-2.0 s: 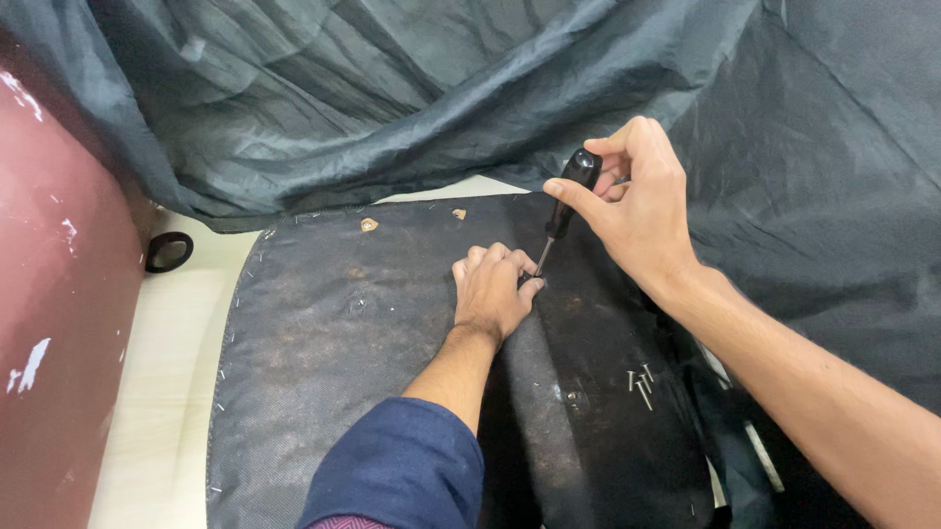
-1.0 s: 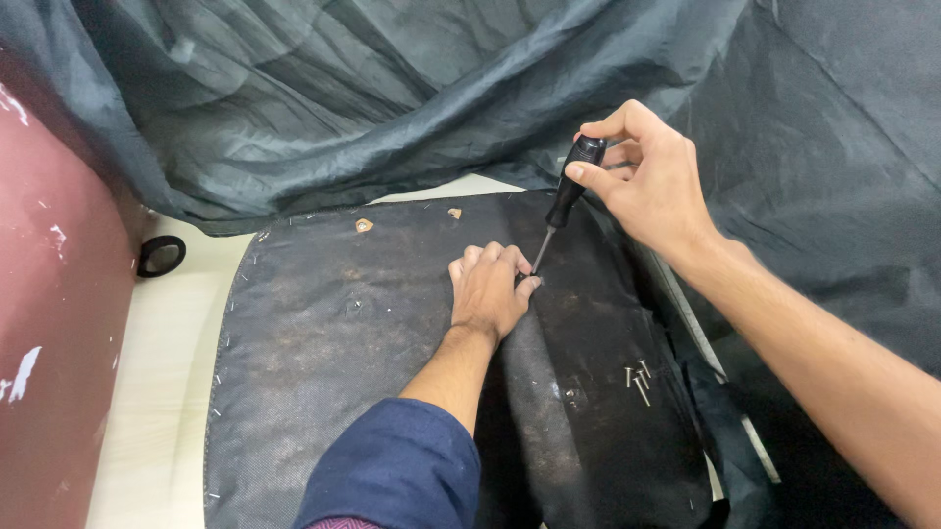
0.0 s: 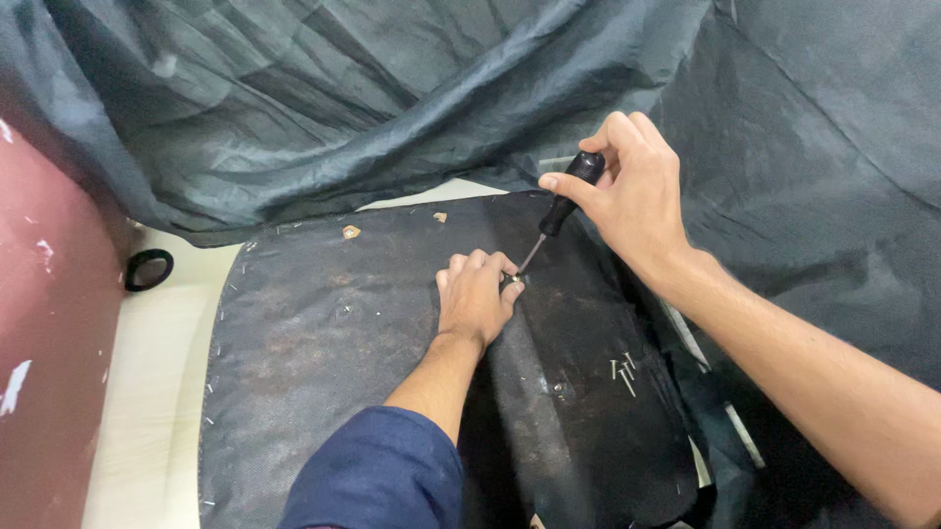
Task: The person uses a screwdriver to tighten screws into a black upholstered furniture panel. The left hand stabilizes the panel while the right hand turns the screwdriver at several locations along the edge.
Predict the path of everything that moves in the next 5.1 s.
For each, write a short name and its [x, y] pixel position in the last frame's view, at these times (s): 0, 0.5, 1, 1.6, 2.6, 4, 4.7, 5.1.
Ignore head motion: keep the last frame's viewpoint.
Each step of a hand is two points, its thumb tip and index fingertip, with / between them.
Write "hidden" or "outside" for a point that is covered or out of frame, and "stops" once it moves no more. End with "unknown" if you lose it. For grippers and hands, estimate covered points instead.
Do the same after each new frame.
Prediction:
black-handled screwdriver: [562, 209] [602, 221] [684, 307] [628, 355] [510, 331] [460, 396] [460, 393] [460, 378]
silver screw: [615, 369] [615, 369] [615, 369] [606, 381] [403, 354] [275, 325] stops
left hand: [519, 287]/[513, 274] [513, 294]/[512, 274] [587, 348]/[564, 283] [599, 396]/[597, 358] [422, 340]/[424, 330] [316, 317]/[319, 304] [323, 323]/[326, 310] [324, 321]/[329, 308]
right hand: [547, 181]/[593, 159] [593, 218]/[629, 179] [625, 291]/[636, 287] [598, 371]/[613, 364] [489, 356]/[499, 314] [400, 386]/[413, 374] [402, 367]/[412, 360] [399, 355]/[413, 352]

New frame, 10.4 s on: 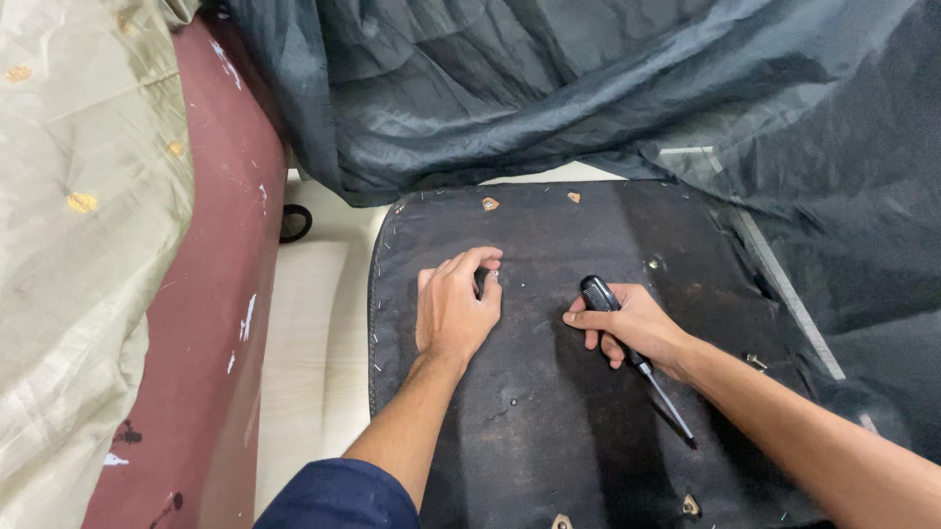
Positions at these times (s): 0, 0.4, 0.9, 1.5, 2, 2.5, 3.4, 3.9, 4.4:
black-handled screwdriver: [629, 348] [602, 299] [533, 204] [527, 210] [515, 215] [524, 215] [500, 216] [496, 216] [518, 214]
left hand: [496, 276]/[497, 255] [494, 276]/[494, 251] [488, 285]/[490, 252] [480, 290]/[490, 254] [494, 285]/[492, 272] stops
right hand: [568, 318]/[575, 320] [574, 260]/[561, 243] [539, 201]/[550, 121] [539, 204]/[549, 141] [536, 191]/[536, 145] [547, 193]/[544, 147] [516, 187]/[506, 141] [509, 195]/[506, 154] [529, 195]/[541, 153]

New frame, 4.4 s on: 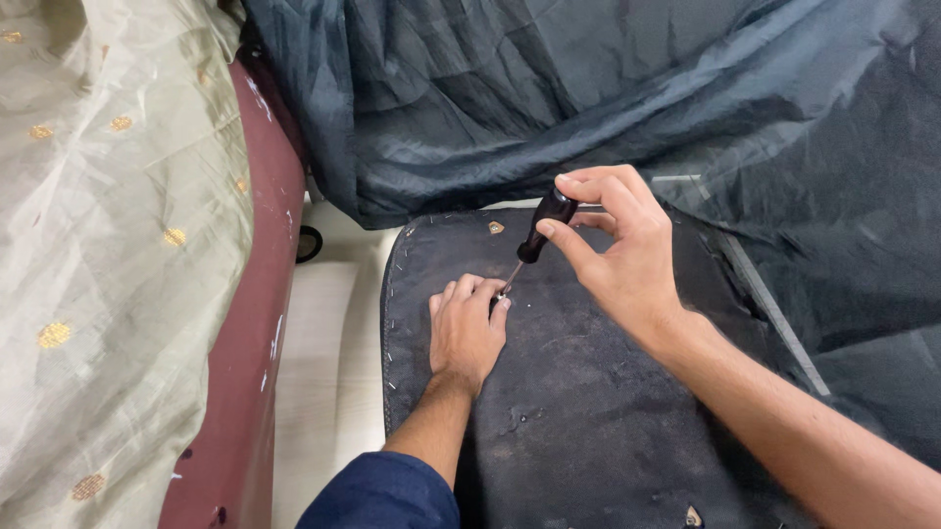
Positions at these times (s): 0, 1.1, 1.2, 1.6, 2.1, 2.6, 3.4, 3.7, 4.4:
black-handled screwdriver: [537, 238] [537, 249] [533, 243] [527, 241] [535, 243] [532, 240] [521, 237] [516, 237] [531, 239]
right hand: [547, 221]/[559, 184] [542, 224]/[566, 199] [550, 224]/[558, 193] [543, 224]/[553, 193] [543, 233]/[552, 197] [545, 225]/[555, 189] [527, 213]/[536, 179] [527, 216]/[522, 172] [546, 219]/[560, 183]

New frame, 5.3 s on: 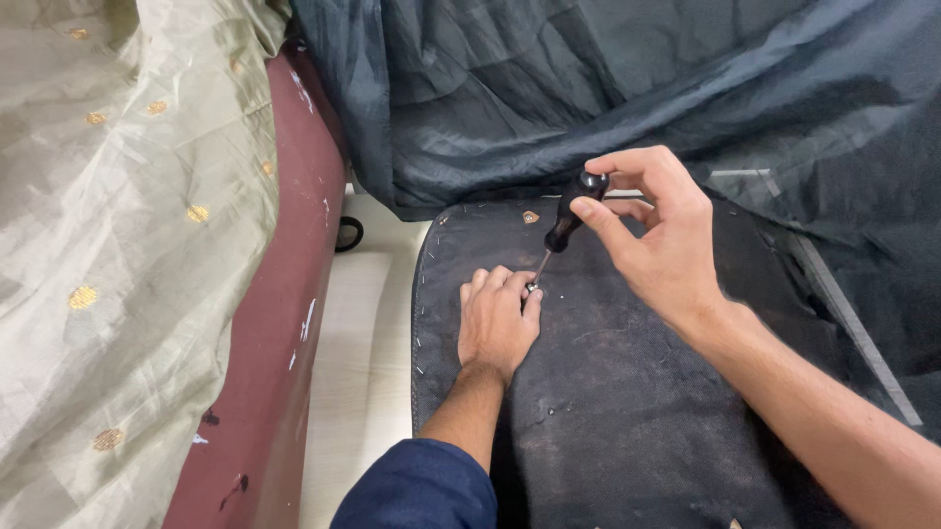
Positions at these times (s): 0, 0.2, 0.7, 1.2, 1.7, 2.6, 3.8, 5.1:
black-handled screwdriver: [566, 225] [568, 223] [567, 226] [569, 225] [565, 225] [571, 223] [548, 219] [551, 219]
right hand: [580, 200]/[591, 166] [584, 196]/[599, 169] [578, 201]/[596, 165] [584, 204]/[594, 165] [586, 212]/[600, 152] [671, 366]/[687, 285] [737, 321]/[840, 157] [569, 196]/[560, 145]

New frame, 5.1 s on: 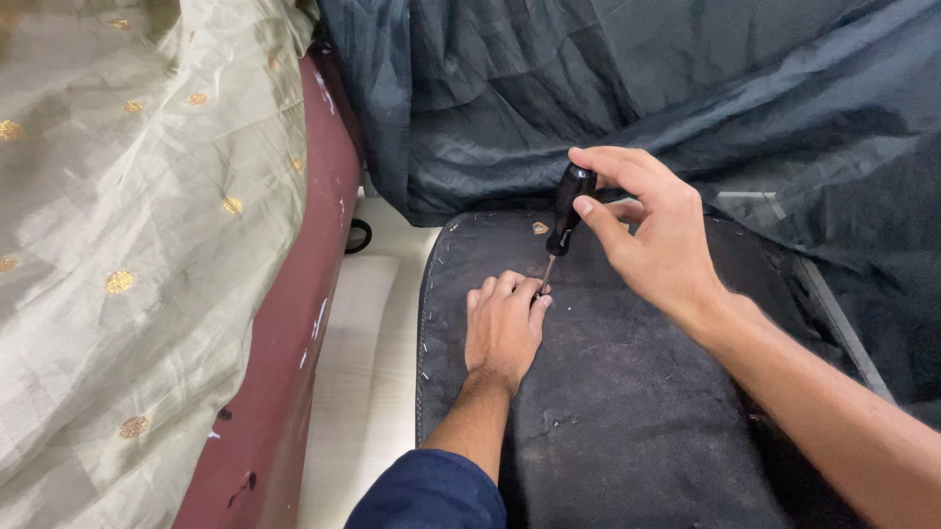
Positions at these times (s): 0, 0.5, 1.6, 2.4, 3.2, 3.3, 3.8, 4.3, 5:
black-handled screwdriver: [563, 226] [567, 225] [570, 231] [569, 226] [587, 228] [586, 229] [579, 229] stops
right hand: [582, 204]/[574, 153] [583, 198]/[585, 157] [587, 195]/[592, 166] [596, 192]/[584, 159] [614, 181]/[621, 157] [609, 184]/[618, 163] [601, 190]/[598, 165] [609, 188]/[605, 154] [594, 190]/[606, 164]

